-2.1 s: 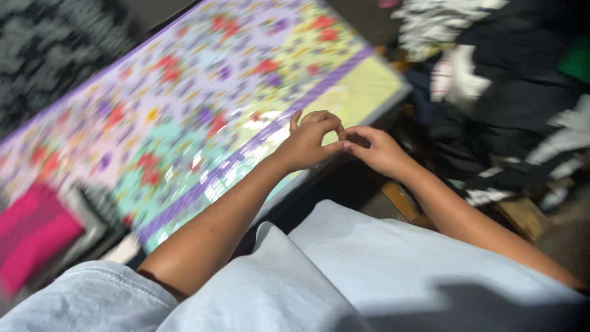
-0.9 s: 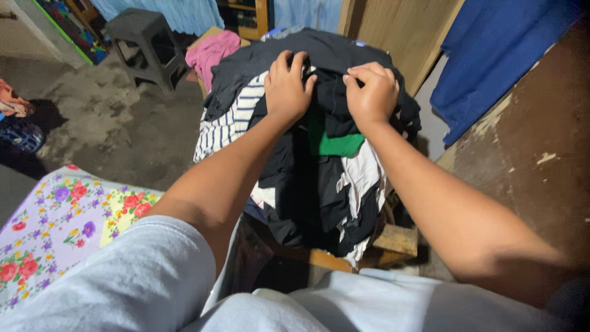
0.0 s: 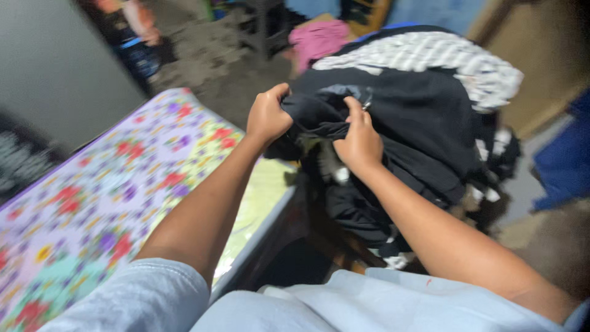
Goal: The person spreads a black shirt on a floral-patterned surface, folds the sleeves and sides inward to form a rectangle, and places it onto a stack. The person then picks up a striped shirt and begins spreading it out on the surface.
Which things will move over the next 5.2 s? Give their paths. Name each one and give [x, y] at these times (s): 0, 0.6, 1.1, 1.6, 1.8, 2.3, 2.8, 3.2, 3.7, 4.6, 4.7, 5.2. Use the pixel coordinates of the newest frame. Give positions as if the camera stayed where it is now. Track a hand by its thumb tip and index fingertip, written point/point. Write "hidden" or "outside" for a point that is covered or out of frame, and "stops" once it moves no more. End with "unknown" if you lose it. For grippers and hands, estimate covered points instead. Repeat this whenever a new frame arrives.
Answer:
black t-shirt: [355, 113] [210, 192] [195, 201] [152, 234] [173, 227] [171, 209] [162, 185] [164, 180] [172, 203] [156, 212] [159, 209] [175, 203]
left hand: [285, 107]/[289, 93] [123, 228]/[130, 216] [136, 266]/[136, 235] [139, 258]/[130, 223] [137, 246]/[145, 235] [104, 216]/[70, 216] [96, 228]/[82, 208] [151, 250]/[116, 266] [87, 300]/[72, 295] [114, 287]/[114, 276] [140, 268]/[137, 256] [161, 282]/[141, 253]
right hand: [340, 139]/[348, 100] [274, 215]/[272, 199] [251, 228]/[252, 189] [182, 209]/[182, 223] [186, 186]/[195, 197] [224, 151]/[234, 129] [225, 147]/[221, 130] [232, 203]/[238, 181] [298, 168]/[292, 165] [218, 205]/[220, 186] [166, 243]/[164, 223] [243, 202]/[241, 180]

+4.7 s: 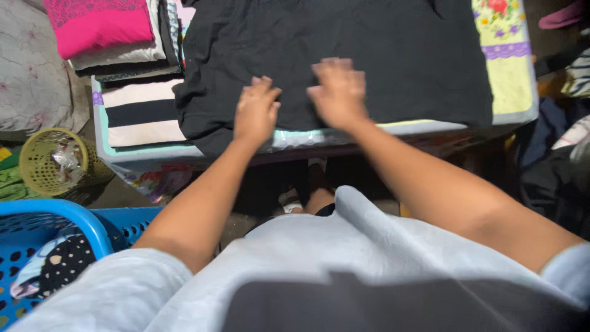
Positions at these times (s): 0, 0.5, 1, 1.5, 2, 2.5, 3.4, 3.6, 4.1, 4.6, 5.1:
black t-shirt: [330, 51] [352, 55] [362, 73] [362, 86] [356, 76] [370, 76] [380, 51] [379, 51] [367, 54] [363, 51] [356, 55]
left hand: [277, 104]/[278, 90] [296, 132]/[287, 90] [293, 148]/[281, 98] [291, 153]/[280, 107] [281, 99]/[274, 76] [251, 5]/outside outside outside outside outside [254, 61]/[242, 58]
right hand: [315, 94]/[321, 70] [421, 102]/[434, 74] [287, 129]/[282, 101] [444, 85]/[464, 61] [444, 38]/outside outside outside outside outside outside [486, 27]/[481, 29]

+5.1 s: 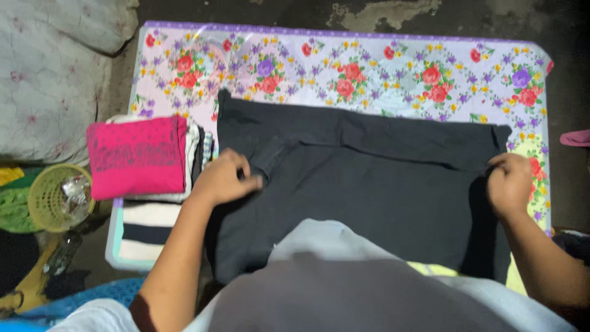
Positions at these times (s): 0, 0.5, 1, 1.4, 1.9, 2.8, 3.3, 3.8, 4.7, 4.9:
black t-shirt: [360, 180] [355, 186] [354, 186] [347, 190] [341, 181] [339, 192] [346, 187] [346, 189] [345, 193] [348, 189]
left hand: [252, 183]/[241, 176] [260, 166]/[252, 141] [274, 176]/[265, 146] [260, 182]/[230, 148] [215, 176]/[205, 155] [204, 179]/[207, 158] [218, 104]/[195, 107] [190, 110]/[193, 112] [262, 147]/[250, 120] [284, 148]/[272, 120]
right hand: [501, 165]/[496, 165] [491, 147]/[488, 162] [493, 124]/[492, 121] [512, 136]/[549, 128] [249, 187]/[249, 154] [267, 190]/[255, 177] [286, 169]/[285, 151] [303, 165]/[302, 148] [454, 159]/[473, 141] [512, 158]/[517, 138]

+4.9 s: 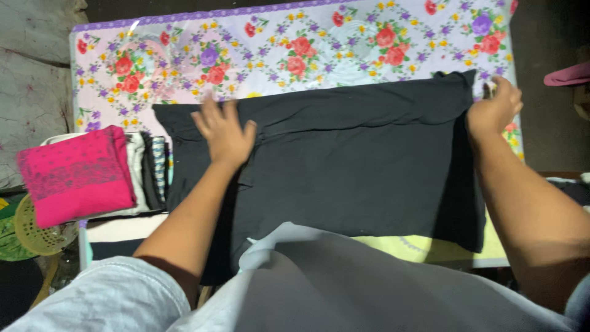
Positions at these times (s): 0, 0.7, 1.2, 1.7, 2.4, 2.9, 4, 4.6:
black t-shirt: [324, 159] [321, 148] [328, 153] [320, 152] [336, 152] [333, 150] [343, 152] [343, 151]
left hand: [253, 126]/[235, 99] [427, 108]/[424, 101] [419, 94]/[416, 88] [429, 115]/[424, 86] [399, 134]/[391, 97] [400, 134]/[394, 97] [336, 136]/[333, 125] [200, 163]/[187, 165]
right hand: [484, 101]/[487, 80] [456, 97]/[472, 90] [457, 98]/[474, 88] [475, 77]/[467, 70] [470, 69]/[463, 60] [530, 61]/[532, 58] [452, 77]/[447, 86] [485, 76]/[482, 79]

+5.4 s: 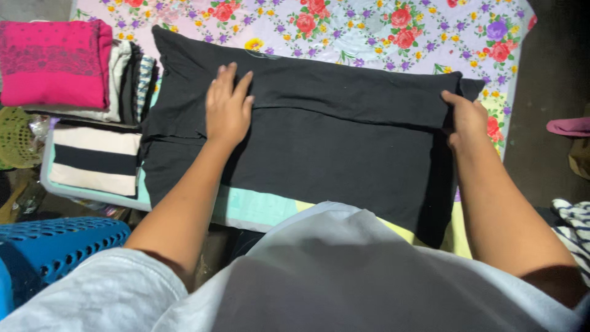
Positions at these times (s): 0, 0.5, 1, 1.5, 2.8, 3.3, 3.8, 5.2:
black t-shirt: [309, 129] [311, 128] [298, 138] [294, 140] [282, 131] [285, 136] [291, 140] [300, 133]
left hand: [249, 99]/[247, 72] [272, 98]/[240, 61] [193, 143]/[167, 111] [207, 158]/[211, 145] [149, 72]/[151, 46] [161, 85]/[157, 54] [204, 108]/[177, 65] [183, 181]/[179, 185]
right hand: [449, 94]/[456, 96] [384, 86]/[399, 63] [396, 91]/[420, 70] [218, 160]/[211, 142] [229, 78]/[221, 75] [215, 86]/[211, 80] [215, 101]/[221, 71] [412, 187]/[432, 183]

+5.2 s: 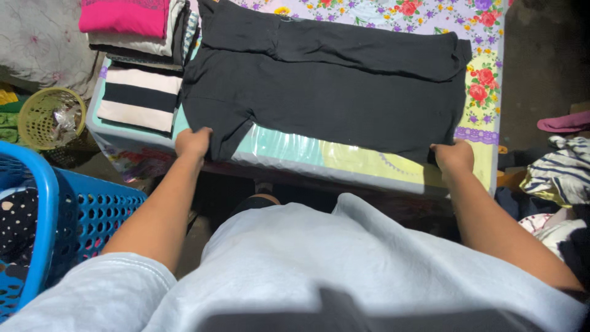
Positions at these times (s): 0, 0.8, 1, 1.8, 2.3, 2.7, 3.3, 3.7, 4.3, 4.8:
black t-shirt: [327, 83] [330, 62] [332, 57] [341, 62] [355, 106] [352, 118] [356, 121] [369, 126] [345, 128] [345, 120]
left hand: [205, 127]/[200, 132] [191, 28]/[203, 35] [185, 1]/[197, 9] [222, 64]/[220, 41] [243, 120]/[231, 91] [254, 117]/[249, 90] [247, 115]/[250, 90] [253, 85]/[254, 72] [210, 90]/[213, 78] [216, 110]/[222, 91]
right hand: [434, 144]/[453, 142] [492, 71]/[489, 77] [499, 54]/[489, 60] [450, 90]/[479, 92] [480, 131]/[506, 128] [457, 140]/[475, 138] [481, 111]/[498, 103] [317, 122]/[334, 82] [288, 106]/[269, 91] [271, 128]/[266, 102]

